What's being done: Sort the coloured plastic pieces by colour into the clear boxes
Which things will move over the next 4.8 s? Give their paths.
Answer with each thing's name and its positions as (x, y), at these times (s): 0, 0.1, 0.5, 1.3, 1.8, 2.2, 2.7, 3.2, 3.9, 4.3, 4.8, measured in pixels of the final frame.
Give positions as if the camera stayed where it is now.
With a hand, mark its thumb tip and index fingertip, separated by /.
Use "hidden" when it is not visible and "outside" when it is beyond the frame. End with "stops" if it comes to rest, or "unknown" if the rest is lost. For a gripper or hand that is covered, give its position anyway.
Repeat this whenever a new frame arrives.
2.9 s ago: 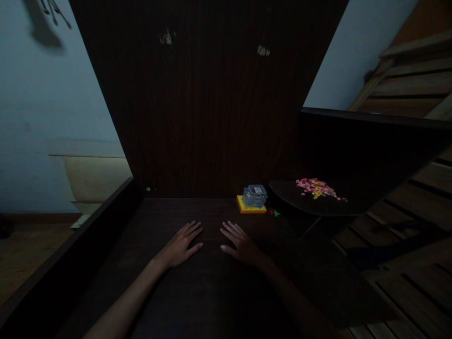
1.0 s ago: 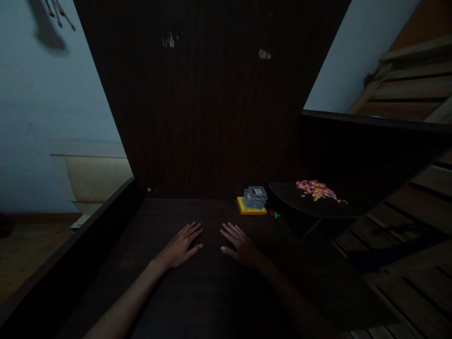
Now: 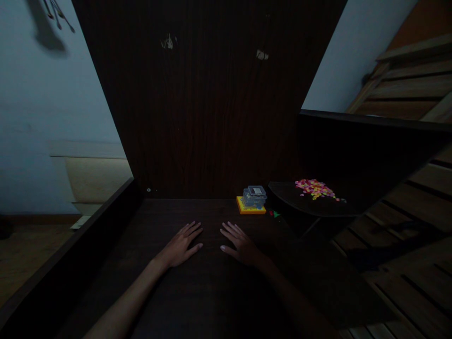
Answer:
small clear box with label: (256, 190) (256, 190) (256, 190) (256, 190) (255, 192) (244, 196) (192, 274) (187, 269) (191, 260) (183, 253) (152, 218)
bunch of dark red plastic pieces: hidden hidden hidden hidden hidden hidden hidden hidden (192, 268) (182, 259) (153, 223)
left hand: (201, 246)/(204, 230) (201, 246)/(204, 230) (201, 246)/(204, 230) (199, 245)/(203, 231) (192, 269)/(198, 248) (173, 289)/(176, 265) (188, 295)/(183, 258) (193, 284)/(188, 253) (188, 278)/(182, 246) (180, 268)/(179, 246) (152, 228)/(146, 214)

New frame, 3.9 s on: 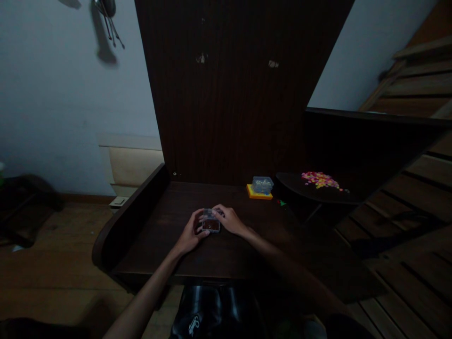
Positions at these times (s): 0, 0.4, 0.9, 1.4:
small clear box with label: (210, 221) (205, 216) (180, 192) (181, 185)
bunch of dark red plastic pieces: (211, 226) (204, 219) (181, 196) hidden
left hand: (209, 232)/(204, 211) (204, 223)/(201, 211) (180, 198)/(175, 189) (177, 195)/(180, 185)
right hand: (213, 213)/(211, 213) (208, 205)/(207, 208) (213, 202)/(212, 203) (224, 207)/(222, 210)

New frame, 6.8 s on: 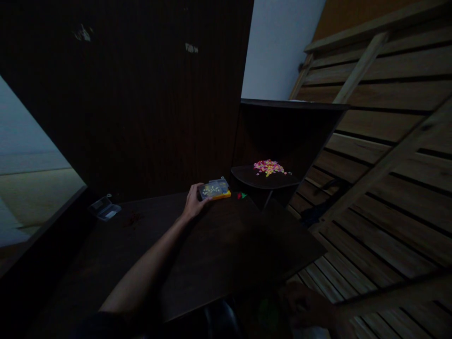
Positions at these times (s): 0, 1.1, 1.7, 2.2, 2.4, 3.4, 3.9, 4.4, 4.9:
clear hinged plastic box: (213, 190) (207, 233) (192, 239) (187, 244) (185, 244) (170, 250) (146, 236) (99, 217) (104, 216)
bunch of pale cream plastic pieces: (211, 190) (209, 232) (195, 239) (188, 241) (185, 242) (172, 249) (149, 241) (98, 220) (106, 221)
left hand: (210, 198)/(204, 185) (208, 248)/(197, 221) (193, 251)/(183, 225) (188, 259)/(177, 230) (186, 260)/(175, 230) (159, 278)/(148, 237) (132, 263)/(127, 232) (103, 230)/(84, 215) (98, 230)/(90, 215)
right hand: (281, 321)/(292, 317) (216, 242)/(205, 227) (204, 252)/(195, 239) (196, 253)/(184, 238) (195, 255)/(182, 238) (168, 235)/(161, 216) (148, 206)/(154, 208) (143, 202)/(143, 201) (127, 203)/(123, 211)

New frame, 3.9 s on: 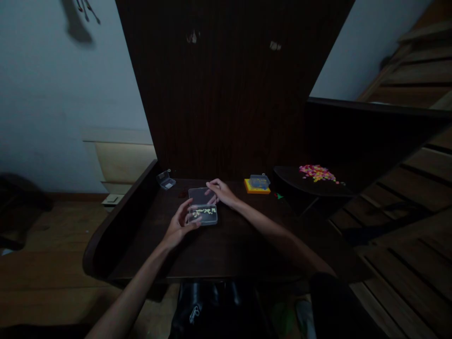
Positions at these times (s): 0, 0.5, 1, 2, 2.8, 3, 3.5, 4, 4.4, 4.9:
clear hinged plastic box: (203, 207) (168, 184) (169, 185) (184, 188) (188, 178) stops
bunch of pale cream plastic pieces: (203, 212) (166, 185) (168, 187) hidden hidden (180, 193) stops
left hand: (199, 223)/(192, 200) (171, 194)/(160, 180) (165, 194)/(162, 181) (170, 200)/(180, 193) (188, 187)/(182, 175) (182, 185)/(177, 176) (173, 195)/(173, 192) (192, 196)/(188, 190) (189, 194)/(190, 193) (191, 199)/(191, 194)
right hand: (207, 183)/(209, 186) (195, 181)/(194, 179) (183, 178)/(179, 184) (191, 194)/(183, 190) (193, 188)/(192, 190) (191, 188)/(190, 190) (187, 187)/(185, 187) (224, 183)/(220, 184) (259, 179)/(256, 173) (260, 184)/(254, 173)

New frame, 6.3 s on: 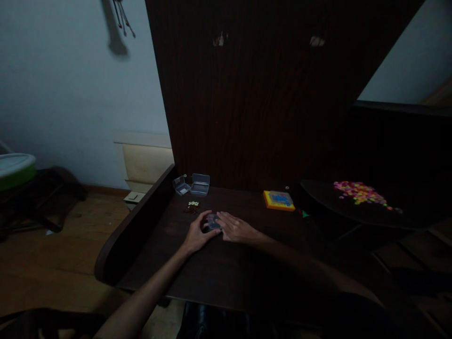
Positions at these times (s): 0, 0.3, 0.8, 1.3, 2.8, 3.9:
clear hinged plastic box: (213, 223) (211, 222) (211, 223) (210, 224) (179, 195) (170, 199)
bunch of yellow plastic pieces: hidden hidden (213, 223) hidden (184, 199) (185, 207)
left hand: (219, 231)/(212, 213) (217, 230)/(210, 214) (216, 230)/(205, 216) (216, 231)/(204, 217) (180, 208)/(174, 191) (173, 208)/(163, 195)
right hand: (221, 235)/(215, 221) (219, 237)/(213, 225) (218, 232)/(212, 227) (218, 233)/(213, 225) (208, 190)/(205, 193) (197, 208)/(197, 204)

